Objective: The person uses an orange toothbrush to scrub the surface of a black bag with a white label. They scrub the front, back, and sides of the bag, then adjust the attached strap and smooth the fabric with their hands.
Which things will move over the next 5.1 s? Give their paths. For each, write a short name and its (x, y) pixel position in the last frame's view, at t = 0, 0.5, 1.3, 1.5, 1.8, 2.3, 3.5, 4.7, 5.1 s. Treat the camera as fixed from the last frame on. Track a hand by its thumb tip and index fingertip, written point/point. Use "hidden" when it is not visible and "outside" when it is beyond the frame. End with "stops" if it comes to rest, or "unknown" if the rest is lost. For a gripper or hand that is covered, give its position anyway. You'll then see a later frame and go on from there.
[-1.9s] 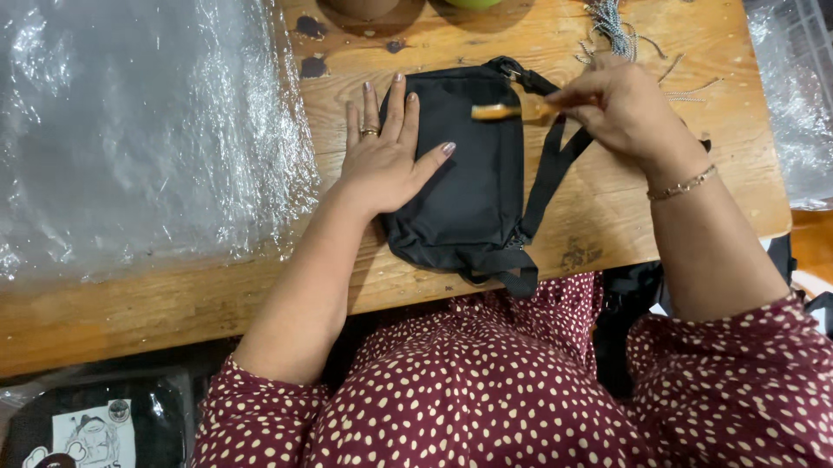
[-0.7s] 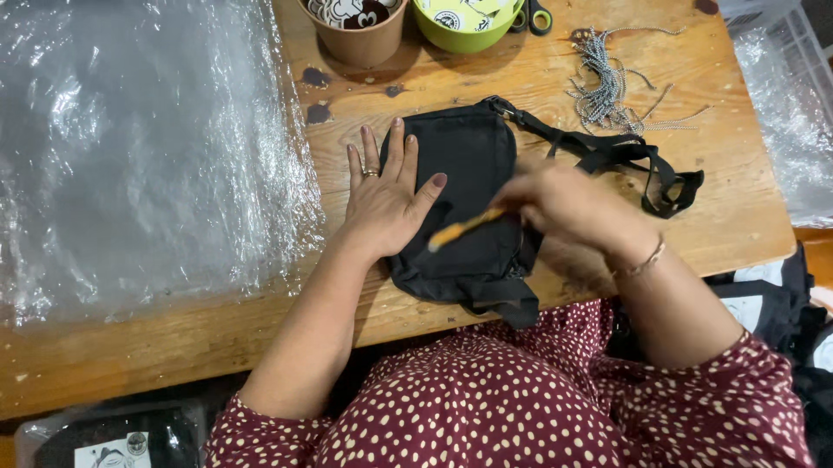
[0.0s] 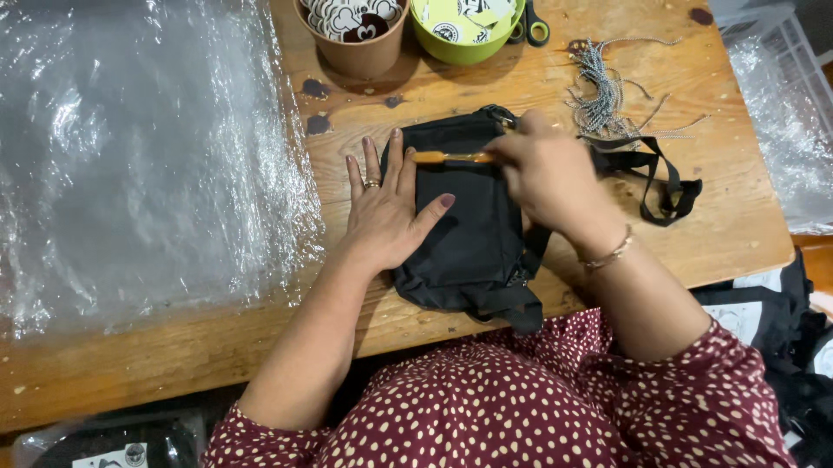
black shoulder bag with white label: (457, 211) (456, 209) (457, 212) (457, 211) (481, 176) (447, 169) (438, 169) stops
orange toothbrush: (479, 157) (465, 148) (517, 119) (456, 121) (518, 57) (412, 257) (526, 196) (557, 168) (542, 132)
left hand: (450, 195)/(409, 150) (458, 217)/(408, 153) (463, 217)/(409, 152) (465, 225)/(411, 159) (442, 168)/(356, 114) (375, 119)/(439, 146) (458, 233)/(396, 151) (471, 242)/(392, 143) (472, 241)/(390, 143)
right hand: (499, 162)/(488, 150) (489, 155)/(474, 143) (524, 132)/(529, 116) (473, 138)/(456, 80) (544, 97)/(560, 81) (452, 230)/(451, 242) (534, 198)/(529, 189) (575, 168)/(567, 164) (558, 134)/(556, 131)

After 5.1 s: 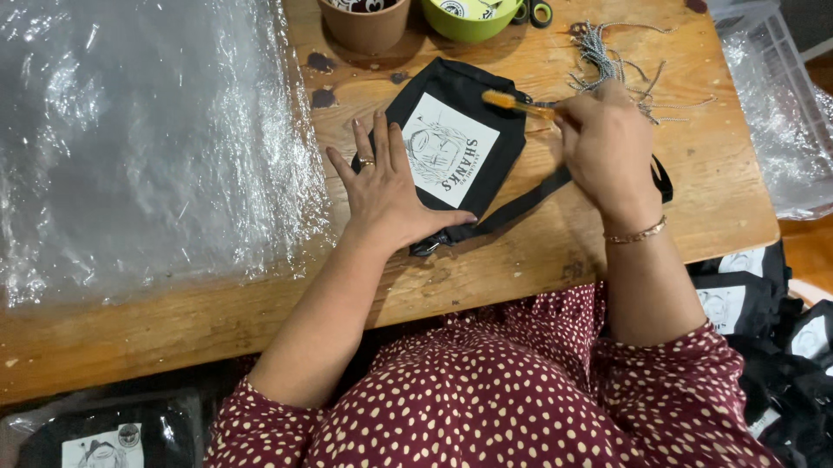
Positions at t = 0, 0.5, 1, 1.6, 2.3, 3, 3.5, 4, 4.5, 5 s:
black shoulder bag with white label: (437, 151) (436, 154) (439, 147) (440, 174) (428, 183) (430, 192) stops
orange toothbrush: (544, 112) (468, 125) (466, 122) (522, 91) (482, 132) (527, 120) (514, 111) (504, 124) (510, 128) (513, 125)
left hand: (475, 218)/(395, 121) (478, 218)/(390, 123) (476, 220)/(394, 124) (445, 249)/(392, 136) (464, 195)/(424, 140) (477, 206)/(416, 146) (475, 193)/(424, 133) (467, 187)/(413, 138) stops
right hand: (560, 114)/(558, 111) (478, 125)/(476, 121) (478, 122)/(473, 112) (525, 100)/(528, 93) (494, 139)/(495, 126) (544, 122)/(545, 115) (541, 113)/(532, 111) (519, 136)/(522, 130) (528, 137)/(530, 128) (526, 135)/(536, 126)

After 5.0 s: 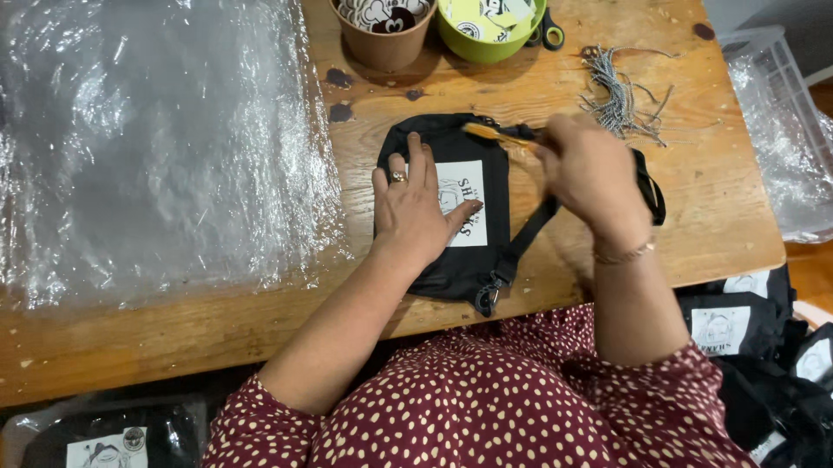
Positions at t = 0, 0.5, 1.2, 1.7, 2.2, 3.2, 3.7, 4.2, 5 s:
orange toothbrush: (526, 143) (553, 143) (483, 164) (500, 154) (538, 143) (521, 217) (525, 160) (502, 180) (530, 148)
left hand: (481, 203)/(424, 150) (480, 202)/(424, 150) (477, 201)/(427, 151) (475, 201)/(428, 150) (482, 208)/(430, 144) (485, 200)/(435, 147) (478, 190)/(430, 143) (455, 164)/(429, 130) (475, 196)/(441, 138)
right hand: (538, 154)/(548, 145) (565, 150)/(573, 143) (491, 174)/(499, 166) (508, 160)/(516, 155) (546, 158)/(557, 150) (533, 216)/(532, 206) (535, 169)/(536, 160) (506, 183)/(508, 172) (544, 146)/(549, 145)

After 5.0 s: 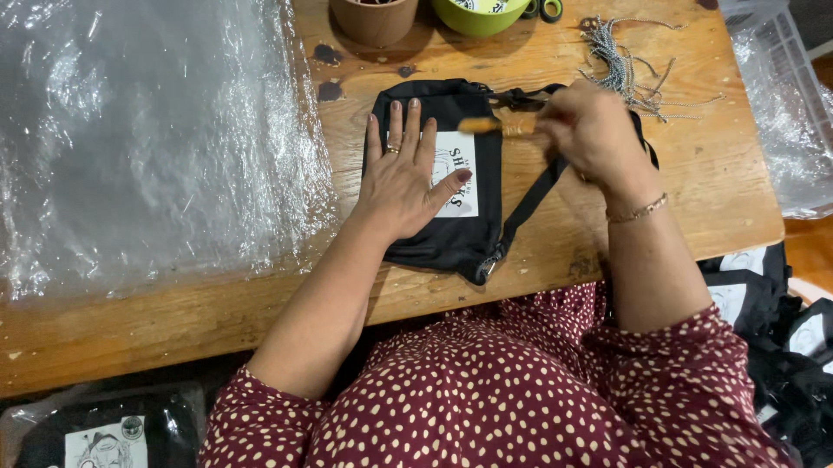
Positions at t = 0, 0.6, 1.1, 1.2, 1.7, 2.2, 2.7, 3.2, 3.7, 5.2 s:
orange toothbrush: (526, 126) (487, 154) (460, 113) (488, 106) (531, 111) (522, 113) (534, 207) (508, 220) (523, 169) (529, 99)
left hand: (470, 176)/(434, 117) (473, 174)/(415, 101) (477, 180)/(413, 102) (477, 183)/(421, 111) (479, 198)/(416, 123) (469, 168)/(407, 103) (460, 150)/(416, 108) (462, 153)/(416, 108) (473, 164)/(419, 116) (477, 189)/(412, 119)
right hand: (541, 124)/(545, 123) (496, 156)/(502, 145) (472, 120)/(481, 112) (499, 114)/(511, 107) (542, 118)/(556, 111) (541, 118)/(545, 119) (549, 201)/(540, 197) (520, 216)/(532, 216) (534, 168)/(536, 158) (544, 102)/(557, 98)

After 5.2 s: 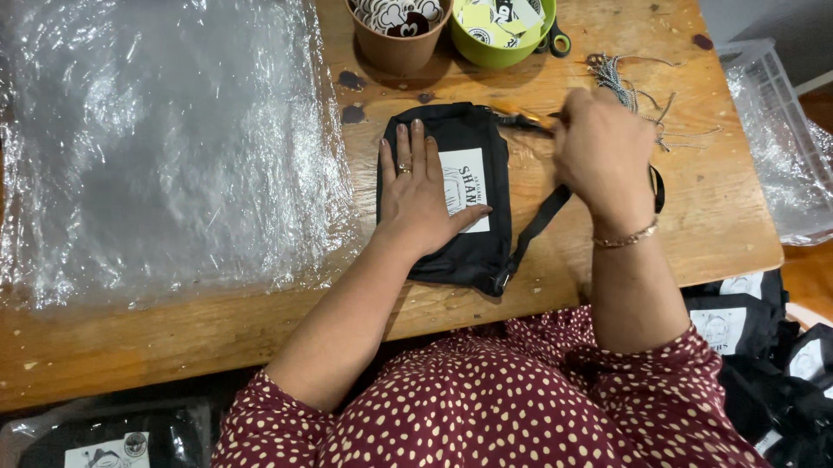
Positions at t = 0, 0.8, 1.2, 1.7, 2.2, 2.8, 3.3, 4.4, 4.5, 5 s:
black shoulder bag with white label: (445, 194) (446, 191) (448, 189) (451, 186) stops
orange toothbrush: (541, 126) (523, 147) (532, 150) (499, 172) (527, 171) (492, 173) (515, 194) (465, 177) (477, 194) (599, 174)
left hand: (492, 210)/(430, 142) (487, 183)/(426, 131) (482, 185)/(425, 125) (464, 166)/(413, 110) (472, 167)/(426, 118) (470, 167)/(427, 120) (446, 156)/(417, 110) (394, 118)/(408, 101) (402, 121)/(407, 101) (464, 161)/(436, 121)
right hand: (557, 130)/(568, 126) (536, 153)/(545, 146) (539, 158)/(550, 154) (502, 178)/(511, 171) (532, 177)/(537, 173) (497, 174)/(502, 170) (524, 193)/(527, 188) (471, 174)/(471, 174) (479, 190)/(480, 192) (616, 167)/(621, 173)

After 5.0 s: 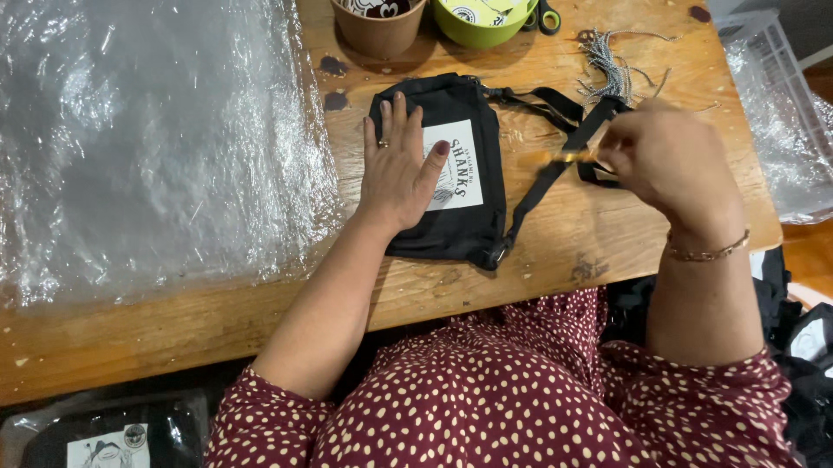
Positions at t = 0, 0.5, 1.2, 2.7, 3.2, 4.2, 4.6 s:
orange toothbrush: (586, 156) (510, 167) (541, 114) (601, 109) stops
left hand: (445, 146)/(419, 106) (459, 160)/(421, 115) (493, 197)/(478, 153) (470, 191)/(471, 167) (474, 195)/(465, 172) (492, 170)/(517, 162) (519, 140)/(521, 150)
right hand: (604, 149)/(610, 154) (516, 163)/(522, 164) (554, 131)/(556, 107) (481, 148)/(528, 139) (531, 136)/(523, 129) (616, 134)/(621, 103) (530, 80)/(526, 54)

